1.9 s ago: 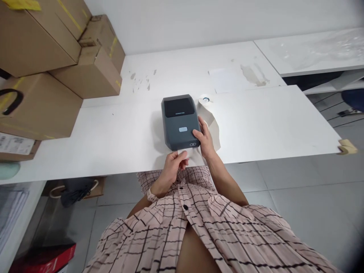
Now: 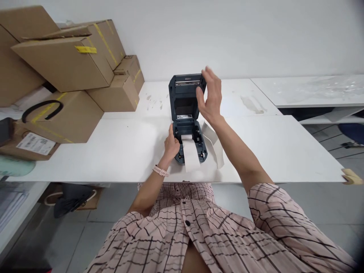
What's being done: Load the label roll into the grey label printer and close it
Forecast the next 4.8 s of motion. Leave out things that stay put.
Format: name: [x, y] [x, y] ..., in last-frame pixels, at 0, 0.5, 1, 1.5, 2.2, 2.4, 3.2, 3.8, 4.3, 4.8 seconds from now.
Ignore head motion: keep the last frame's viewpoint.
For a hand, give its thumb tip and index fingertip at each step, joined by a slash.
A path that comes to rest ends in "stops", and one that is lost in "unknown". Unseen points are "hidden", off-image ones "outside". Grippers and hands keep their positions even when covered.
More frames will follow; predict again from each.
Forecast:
small narrow label roll: [187, 138] [188, 140] [206, 138] [230, 135] stops
large wide label roll: [209, 133] [209, 133] [209, 133] [209, 133] [208, 119] [203, 113] [183, 133] [186, 134] stops
left hand: [180, 137]/[172, 124] [177, 139]/[172, 124] [177, 138]/[172, 125] [177, 138]/[173, 125] [178, 137]/[173, 124] [177, 138]/[172, 124] [177, 138]/[174, 125] [178, 136]/[176, 129] [188, 147]/[176, 132] [188, 155]/[169, 142]
right hand: [196, 90]/[193, 79] [186, 136]/[181, 139] [211, 144]/[197, 134] [230, 139]/[226, 129] [209, 126]/[208, 118] [204, 122]/[201, 112] [186, 152]/[181, 142] [191, 158]/[185, 152] [204, 123]/[200, 109] [213, 99]/[201, 95]

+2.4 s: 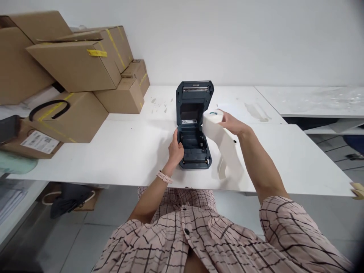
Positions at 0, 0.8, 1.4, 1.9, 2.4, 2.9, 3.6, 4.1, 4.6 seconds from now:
grey label printer: [193, 127] [193, 127] [193, 127] [193, 127] [195, 132] [194, 143] stops
large wide label roll: [213, 121] [190, 140] [192, 140] [192, 140] [192, 140] [192, 140] [192, 140] [198, 178] [217, 136]
left hand: [181, 143]/[177, 129] [181, 143]/[179, 130] [182, 141]/[180, 134] [193, 154]/[180, 137] [193, 161]/[173, 146] [186, 155]/[169, 146] [183, 165]/[171, 155] [199, 178]/[192, 189] [178, 161]/[173, 150]
right hand: [210, 129]/[207, 118] [190, 158]/[185, 148] [195, 165]/[189, 158] [211, 130]/[207, 116] [222, 107]/[209, 102] [204, 154]/[209, 141] [202, 156]/[210, 144] [203, 156]/[213, 142] [194, 156]/[194, 147]

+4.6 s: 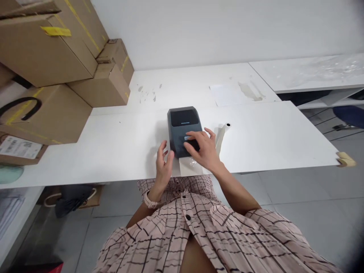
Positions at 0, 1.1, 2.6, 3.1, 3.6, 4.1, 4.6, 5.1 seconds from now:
grey label printer: [185, 132] [183, 115] stops
small narrow label roll: [227, 126] [227, 126] [227, 126] [217, 122] [187, 135] [184, 133] stops
left hand: [171, 151]/[165, 141] [176, 134]/[171, 123] [174, 136]/[171, 124] [175, 135]/[171, 123] [174, 135]/[170, 123] [178, 133]/[171, 123] stops
right hand: [187, 144]/[186, 136] [188, 84]/[201, 58] [226, 122]/[226, 108] [215, 127]/[206, 111] [181, 135]/[169, 121] [184, 143]/[178, 140] [187, 153]/[181, 151] [181, 161]/[179, 150]

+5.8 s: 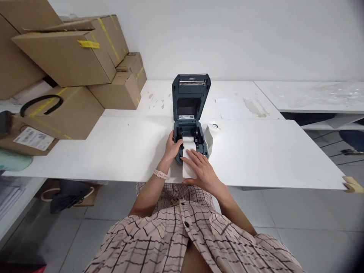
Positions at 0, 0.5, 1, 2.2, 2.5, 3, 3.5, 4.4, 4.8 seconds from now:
grey label printer: [190, 122] [190, 122] [191, 136] [190, 139] [189, 139] [190, 139] [190, 140] [191, 125] [190, 121]
small narrow label roll: [188, 140] [189, 140] [189, 140] [191, 170] [190, 170] [190, 170] [190, 171] [188, 140] [188, 138]
left hand: [182, 138]/[180, 129] [188, 158]/[174, 145] [172, 153]/[171, 145] [194, 168]/[190, 181] [194, 168]/[190, 180] [194, 168]/[190, 180] [195, 169]/[191, 181] [181, 137]/[173, 128] [179, 138]/[173, 125]
right hand: [184, 179]/[180, 157] [217, 107]/[216, 88] [213, 126]/[199, 116] [187, 137]/[185, 125] [187, 136]/[186, 125] [193, 141]/[190, 127] [191, 142]/[189, 128] [210, 114]/[216, 93] [189, 131]/[184, 131]

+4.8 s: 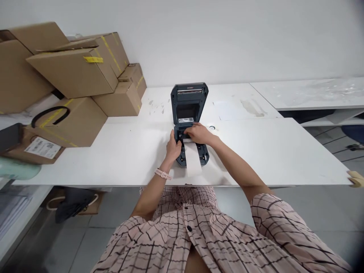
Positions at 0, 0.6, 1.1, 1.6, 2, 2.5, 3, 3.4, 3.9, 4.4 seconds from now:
small narrow label roll: [189, 140] [222, 137] [232, 141] [220, 142] stops
large wide label roll: [212, 129] [212, 129] [212, 129] [212, 129] [219, 117] [188, 137] stops
right hand: [189, 134]/[185, 134] [224, 143]/[214, 133] [230, 146]/[227, 140] [220, 136]/[218, 126] [212, 124]/[211, 113] [188, 147]/[182, 135] [187, 148]/[182, 136] [187, 151]/[182, 143] [189, 161]/[184, 153] [190, 161]/[183, 155]

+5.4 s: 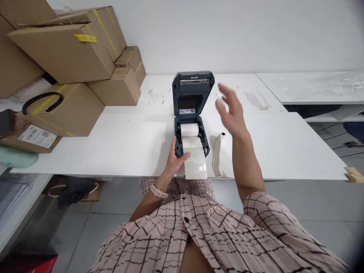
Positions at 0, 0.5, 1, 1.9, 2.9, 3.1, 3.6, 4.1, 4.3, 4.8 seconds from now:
grey label printer: [191, 118] [192, 131] [191, 134] [191, 132] [193, 133] [192, 134] [191, 134] [193, 121] [190, 118] [190, 115]
large wide label roll: [189, 130] [189, 130] [189, 130] [196, 167] [195, 167] [195, 167] [195, 167] [195, 167] [195, 167] [190, 130]
left hand: [190, 152]/[175, 135] [168, 145]/[163, 136] [184, 144]/[174, 134] [198, 166]/[195, 173] [178, 149]/[173, 140] [176, 147]/[174, 136] [178, 152]/[172, 141] [175, 125]/[172, 115] [181, 133]/[174, 121] [179, 136]/[179, 126]
right hand: [216, 102]/[213, 84] [212, 126]/[200, 120] [202, 142]/[206, 133] [194, 146]/[191, 139] [204, 150]/[211, 133] [207, 148]/[210, 131] [204, 149]/[209, 137] [213, 113]/[218, 94] [200, 94]/[215, 72] [185, 135]/[177, 119]

